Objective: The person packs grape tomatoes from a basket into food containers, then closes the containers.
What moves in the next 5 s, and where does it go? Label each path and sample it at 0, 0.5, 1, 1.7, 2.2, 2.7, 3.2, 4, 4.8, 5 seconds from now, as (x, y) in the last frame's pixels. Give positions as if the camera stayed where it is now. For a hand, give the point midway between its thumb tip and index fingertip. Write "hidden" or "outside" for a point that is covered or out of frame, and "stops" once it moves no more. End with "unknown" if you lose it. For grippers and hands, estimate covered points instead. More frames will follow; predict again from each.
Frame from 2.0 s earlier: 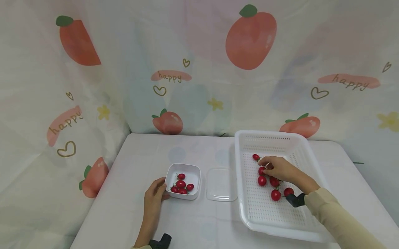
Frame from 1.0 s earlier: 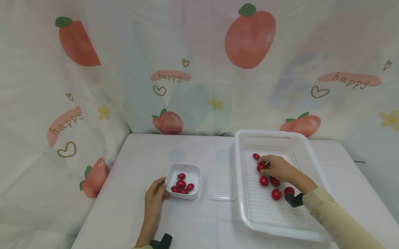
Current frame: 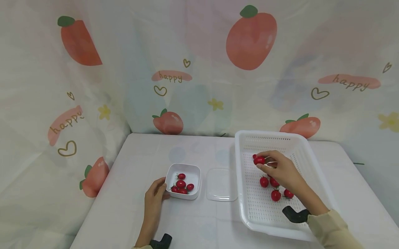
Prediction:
red grape tomato: (259, 160) (253, 160) (234, 162) (204, 164) (189, 169) (178, 178) (176, 181) (175, 184) stops
right hand: (264, 161) (257, 160) (238, 162) (209, 164) (194, 168) (184, 177) (183, 180) stops

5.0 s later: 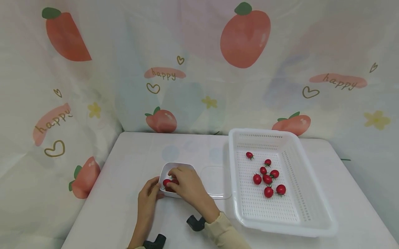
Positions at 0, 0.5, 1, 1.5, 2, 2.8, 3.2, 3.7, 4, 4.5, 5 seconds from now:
right hand: (176, 179) (181, 180) (195, 175) (214, 169) (237, 168) (256, 167) (259, 171) (259, 178) (260, 181) (259, 181) (256, 176)

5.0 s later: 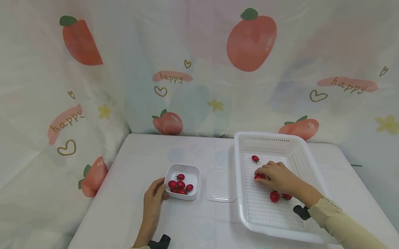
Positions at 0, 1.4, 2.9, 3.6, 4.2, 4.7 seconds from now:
red grape tomato: (260, 178) (242, 162) (195, 169) (186, 178) stops
right hand: (262, 180) (245, 164) (201, 171) (192, 181) stops

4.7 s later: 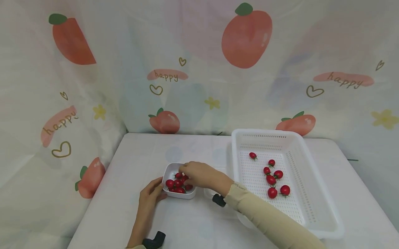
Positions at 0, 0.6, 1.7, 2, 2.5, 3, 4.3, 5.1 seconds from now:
red grape tomato: (272, 193) (272, 193) (272, 193) (272, 193) (272, 193) (272, 199) (269, 203) (266, 196)
right hand: (190, 180) (198, 177) (244, 182) (259, 184) (272, 193) (272, 199) (272, 201) (268, 195)

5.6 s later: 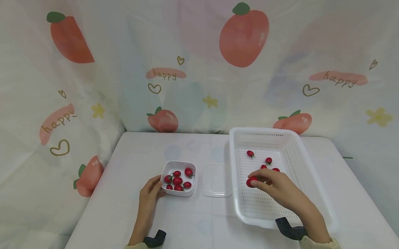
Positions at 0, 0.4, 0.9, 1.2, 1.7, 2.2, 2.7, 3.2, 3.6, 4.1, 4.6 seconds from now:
red grape tomato: (252, 182) (238, 173) (219, 168) (206, 167) (188, 168) (177, 172) (175, 170) (172, 171) stops
right hand: (255, 182) (242, 174) (223, 169) (210, 168) (193, 168) (182, 171) (180, 170) (178, 170) (179, 169) (183, 171) (184, 174)

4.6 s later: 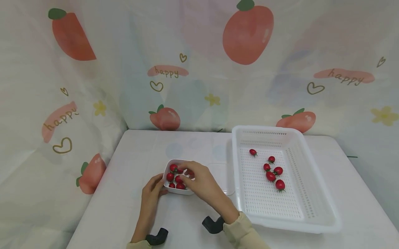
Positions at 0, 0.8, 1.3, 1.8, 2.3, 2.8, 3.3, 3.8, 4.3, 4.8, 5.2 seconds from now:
small red grape tomato: (253, 152) (253, 152) hidden hidden hidden (252, 150) (251, 149) (250, 150) (250, 147) (247, 140) (238, 137)
right hand: (187, 173) (217, 163) (235, 152) (255, 145) (259, 148) (257, 150) (256, 151) (255, 152) (256, 146) (253, 138) (245, 136)

